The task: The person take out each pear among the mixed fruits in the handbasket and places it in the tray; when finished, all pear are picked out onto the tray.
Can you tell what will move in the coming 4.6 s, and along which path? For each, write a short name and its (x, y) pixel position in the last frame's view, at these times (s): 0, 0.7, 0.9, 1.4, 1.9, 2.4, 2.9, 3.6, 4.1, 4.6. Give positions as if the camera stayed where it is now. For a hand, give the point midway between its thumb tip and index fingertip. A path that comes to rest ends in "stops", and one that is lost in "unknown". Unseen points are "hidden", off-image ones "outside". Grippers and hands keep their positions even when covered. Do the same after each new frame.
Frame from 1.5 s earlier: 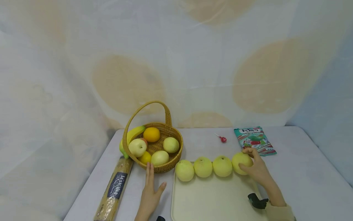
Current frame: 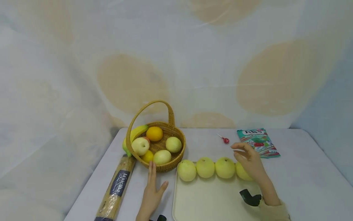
right hand: (234, 150) (196, 142) (187, 140) (172, 140) (158, 140) (151, 139) (147, 140) (148, 137) (144, 139) (143, 139)

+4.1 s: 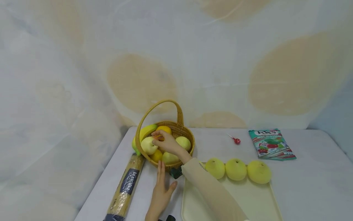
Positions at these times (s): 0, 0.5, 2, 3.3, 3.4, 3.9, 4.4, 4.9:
yellow-green pear: (149, 145) (149, 145) (153, 146) (168, 143) (168, 143) (173, 142) (177, 144) (182, 146)
right hand: (153, 138) (151, 138) (151, 142) (165, 140) (166, 140) (172, 139) (177, 140) (181, 143)

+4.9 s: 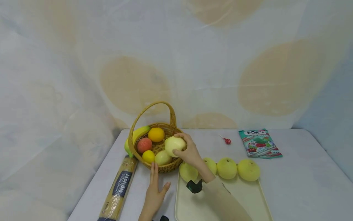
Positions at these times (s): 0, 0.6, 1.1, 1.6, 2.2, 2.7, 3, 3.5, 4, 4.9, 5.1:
yellow-green pear: (175, 146) (181, 149) (184, 149) (186, 153) (191, 157) (194, 160) (194, 163) (192, 172) (191, 175) (186, 190) (185, 192)
right hand: (174, 143) (181, 145) (184, 146) (187, 150) (191, 156) (193, 158) (194, 161) (193, 171) (188, 171) (179, 184) (179, 187)

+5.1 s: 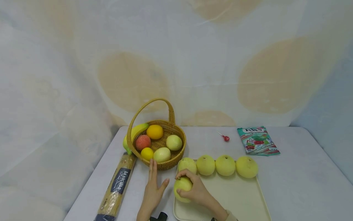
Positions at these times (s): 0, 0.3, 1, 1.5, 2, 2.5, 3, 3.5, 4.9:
right hand: (177, 184) (177, 188) (177, 192) (174, 187) (176, 189) (175, 184) (175, 173) (174, 163) (169, 146)

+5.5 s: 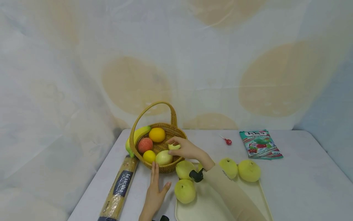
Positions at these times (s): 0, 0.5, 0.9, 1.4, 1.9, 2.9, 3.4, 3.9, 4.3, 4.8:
right hand: (168, 148) (164, 147) (162, 148) (161, 148) (161, 147) (158, 150) (157, 156) (157, 156) (158, 151) (161, 146)

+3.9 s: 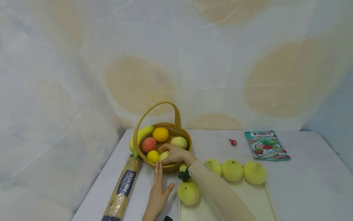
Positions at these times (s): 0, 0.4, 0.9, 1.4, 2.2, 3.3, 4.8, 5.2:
yellow-green pear: (167, 158) (166, 155) (167, 151) (171, 149) (177, 149) (190, 157) (209, 186) (213, 192)
right hand: (160, 156) (161, 151) (164, 146) (168, 143) (176, 142) (188, 148) (205, 176) (209, 182)

